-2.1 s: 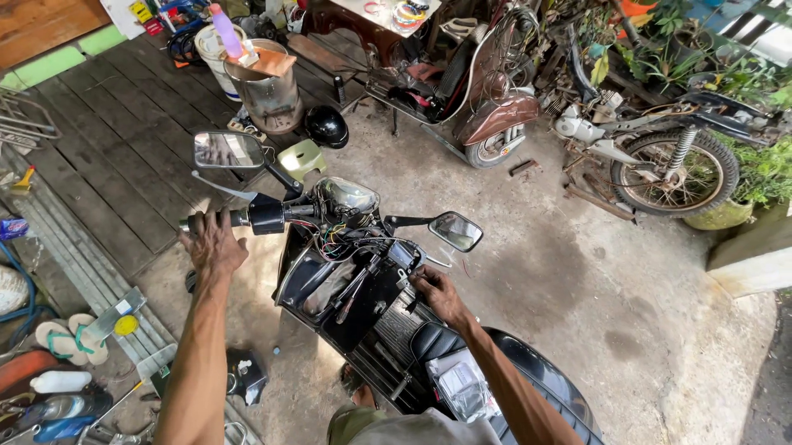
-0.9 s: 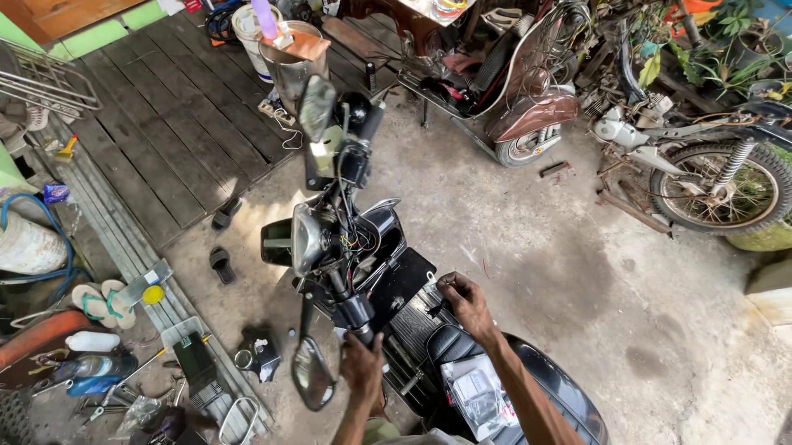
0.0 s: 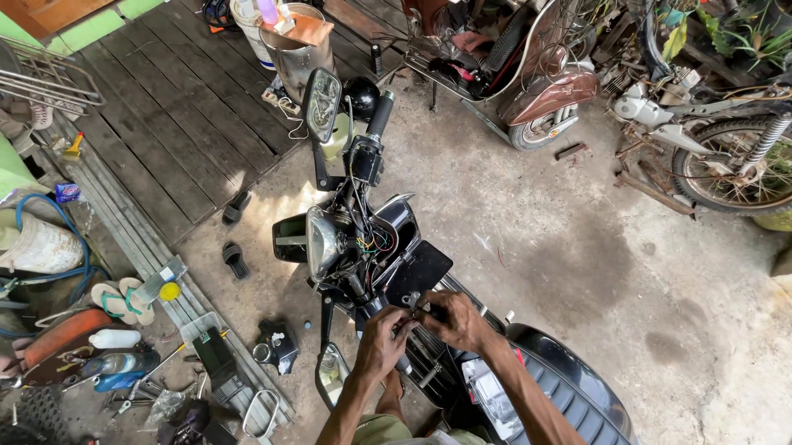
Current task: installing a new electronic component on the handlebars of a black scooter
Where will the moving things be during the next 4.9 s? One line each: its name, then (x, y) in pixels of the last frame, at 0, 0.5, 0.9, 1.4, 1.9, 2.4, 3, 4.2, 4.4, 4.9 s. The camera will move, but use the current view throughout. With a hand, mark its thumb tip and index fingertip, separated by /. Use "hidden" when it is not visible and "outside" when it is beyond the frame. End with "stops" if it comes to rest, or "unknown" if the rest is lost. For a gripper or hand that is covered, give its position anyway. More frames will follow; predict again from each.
black scooter handlebars with mirrors: (355, 245) (355, 245) (355, 245) (355, 245) (355, 245) (355, 245) (355, 245) (346, 235) (344, 238) (350, 222)
small black electronic component: (421, 314) (396, 287) (392, 270) (390, 266) (400, 275) (420, 299) (440, 282) (447, 263) (450, 266) (471, 281)
small silver metal bracket: (411, 300) (382, 275) (382, 258) (381, 255) (388, 272) (411, 292) (427, 274) (433, 252) (439, 255) (459, 270)
left hand: (416, 325)/(416, 317) (391, 297)/(388, 289) (391, 282)/(388, 270) (341, 267)/(342, 260) (353, 281)/(353, 272) (406, 300)/(405, 303) (416, 279)/(417, 282) (390, 149)/(349, 132) (390, 147)/(353, 144) (452, 182)/(425, 149)
right hand: (415, 313)/(415, 317) (388, 284)/(398, 286) (387, 263)/(391, 269) (387, 263)/(392, 265) (393, 276)/(398, 270) (419, 299)/(418, 289) (436, 278)/(433, 264) (438, 264)/(438, 267) (443, 266)/(445, 270) (463, 281)/(465, 287)

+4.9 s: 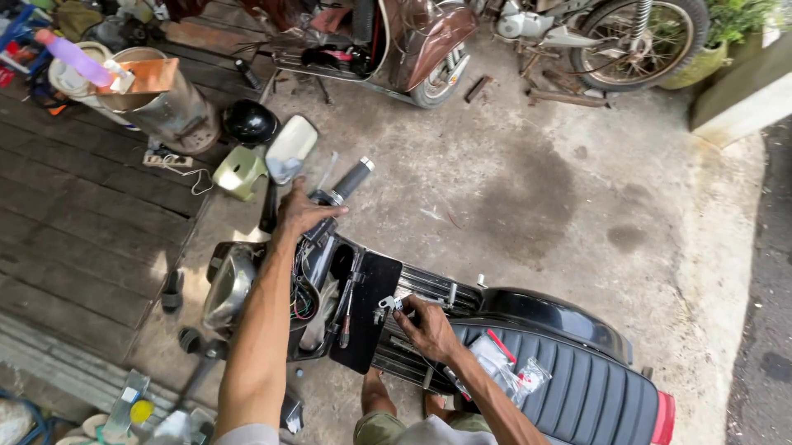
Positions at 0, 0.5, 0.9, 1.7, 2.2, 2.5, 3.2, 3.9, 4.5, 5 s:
black scooter handlebars with mirrors: (262, 294) (284, 274) (296, 272) (290, 278) stops
small black electronic component: (406, 309) (427, 318) (410, 333) (387, 311) (391, 300) stops
small silver metal bracket: (390, 303) (420, 313) (404, 326) (383, 303) (387, 294) (383, 297) hidden hidden hidden hidden
left hand: (345, 211)/(305, 182) (405, 277)/(384, 223) (405, 297)/(390, 251) (375, 293)/(377, 293) (376, 294)/(375, 289) (380, 300)/(378, 292) stops
right hand: (397, 313)/(404, 317) (417, 325)/(422, 325) (395, 340)/(400, 343) (381, 311)/(385, 313) (383, 307)/(384, 306) (384, 309)/(387, 288) (399, 283)/(398, 294) (393, 309)/(396, 292) (389, 309)/(390, 296) (389, 308)/(389, 294)

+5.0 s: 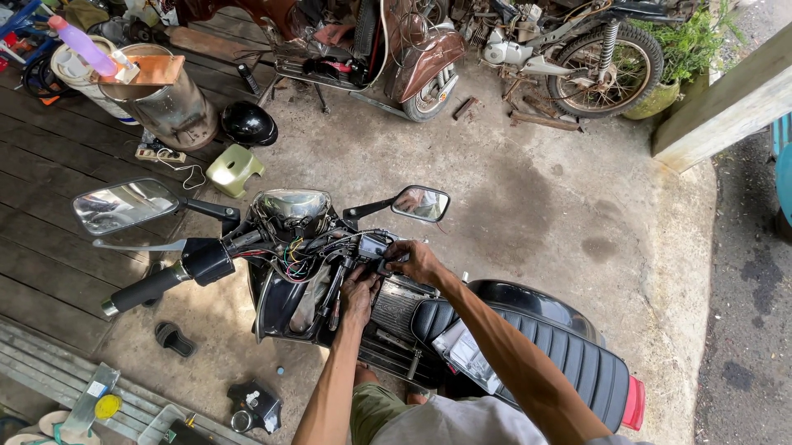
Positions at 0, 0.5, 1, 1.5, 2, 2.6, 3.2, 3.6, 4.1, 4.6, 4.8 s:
small black electronic component: (387, 265) (390, 263) (407, 270) (404, 264) (399, 248) (399, 240) (404, 261) (406, 272) (412, 284) (402, 293) (397, 296)
small silver metal bracket: hidden hidden (376, 273) (393, 257) (388, 243) (388, 253) (388, 262) (391, 270) (394, 281) (386, 292) (379, 293)
left hand: (378, 273)/(367, 263) (374, 274)/(371, 263) (379, 279)/(376, 276) (387, 263)/(385, 260) (374, 255)/(382, 258) (358, 280)/(361, 279) (370, 278)/(374, 278) (348, 266)/(351, 262) (332, 255)/(348, 252) (362, 258)/(366, 260) (333, 257)/(350, 256)
right hand: (384, 269)/(384, 257) (384, 267)/(385, 256) (405, 275)/(407, 268) (395, 269)/(399, 270) (396, 248)/(392, 248) (395, 238)/(392, 237) (398, 272)/(398, 268) (399, 278)/(400, 277) (406, 289)/(406, 289) (395, 297)/(395, 299) (391, 300)/(390, 301)

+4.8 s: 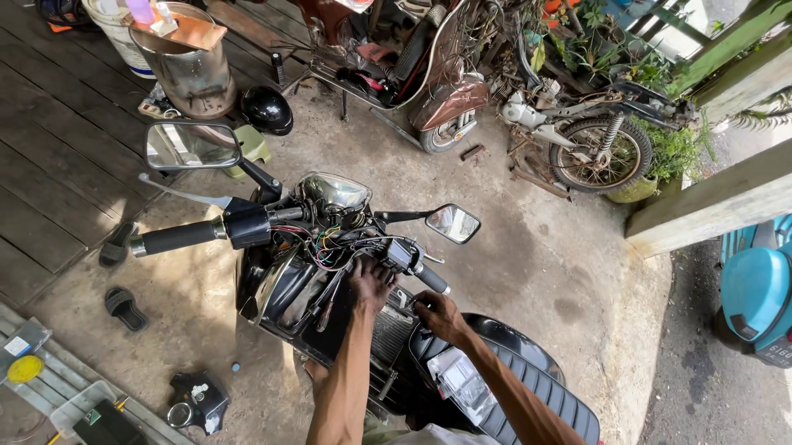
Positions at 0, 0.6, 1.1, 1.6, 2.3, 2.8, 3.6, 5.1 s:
small black electronic component: (421, 304) (427, 305) (428, 301) (430, 303) (407, 296) (398, 282) (401, 285) (408, 287)
small silver metal bracket: (403, 298) (411, 300) (412, 296) (414, 297) (392, 289) (385, 276) (389, 277) (396, 282)
left hand: (359, 253)/(373, 257) (354, 255)/(375, 256) (383, 253)/(382, 255) (382, 256)/(380, 259) (375, 269)/(376, 265) (385, 280)/(394, 281) (386, 288)/(389, 271) (395, 278)/(391, 268)
right hand: (415, 307)/(412, 308) (421, 310)/(421, 309) (422, 304)/(420, 304) (423, 306)/(421, 306) (402, 301)/(399, 298) (395, 282)/(393, 283) (400, 282)/(397, 279) (405, 283)/(404, 280)

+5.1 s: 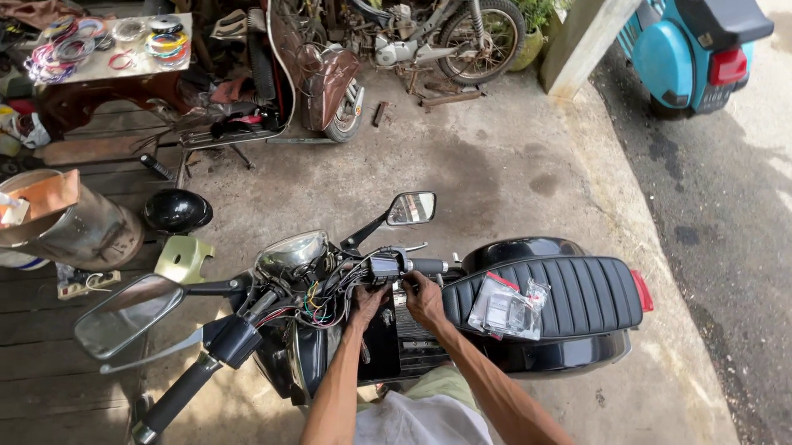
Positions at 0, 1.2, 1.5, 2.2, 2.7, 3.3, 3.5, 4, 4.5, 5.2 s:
small black electronic component: (410, 283) (408, 286) (409, 284) (428, 269) (414, 267) (410, 266) (411, 263) (407, 270) (405, 276) (428, 279)
small silver metal bracket: (397, 287) hidden hidden (406, 290) (403, 288) (403, 284) hidden hidden hidden (380, 306)
left hand: (394, 283)/(384, 275) (393, 286)/(386, 282) (392, 284)/(386, 285) (401, 285)/(371, 283) (398, 288)/(378, 290) (403, 285)/(382, 287) (405, 285)/(382, 288) (387, 284)/(389, 283) (387, 278)/(389, 284) (382, 310)/(381, 311)
right hand: (405, 282)/(402, 280) (402, 280)/(399, 283) (399, 280)/(402, 283) (439, 266)/(434, 267) (414, 277)/(416, 252) (417, 273)/(406, 260) (419, 266)/(401, 258) (414, 269)/(396, 263) (412, 278)/(397, 269) (432, 279)/(418, 271)

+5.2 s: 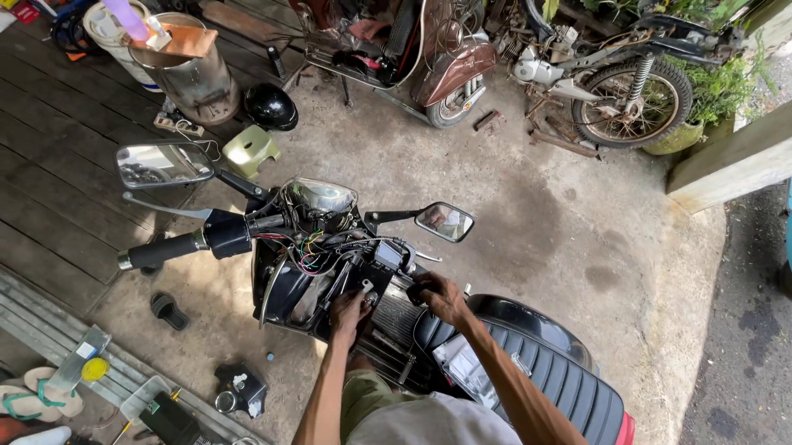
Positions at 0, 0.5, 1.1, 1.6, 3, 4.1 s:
small black electronic component: (417, 293) (402, 298) (397, 291) (401, 287) (398, 274) (361, 254)
small silver metal bracket: (366, 288) (353, 269) (363, 263) (353, 260) stops
left hand: (366, 292)/(365, 292) (347, 260)/(355, 263) (360, 253)/(362, 262) (368, 263)/(364, 265) (353, 261)/(351, 262) (346, 258)/(348, 260)
right hand: (420, 295)/(414, 280) (402, 303)/(392, 286) (399, 296)/(391, 278) (405, 288)/(402, 273) (399, 281)/(394, 265) (363, 253)/(353, 241)

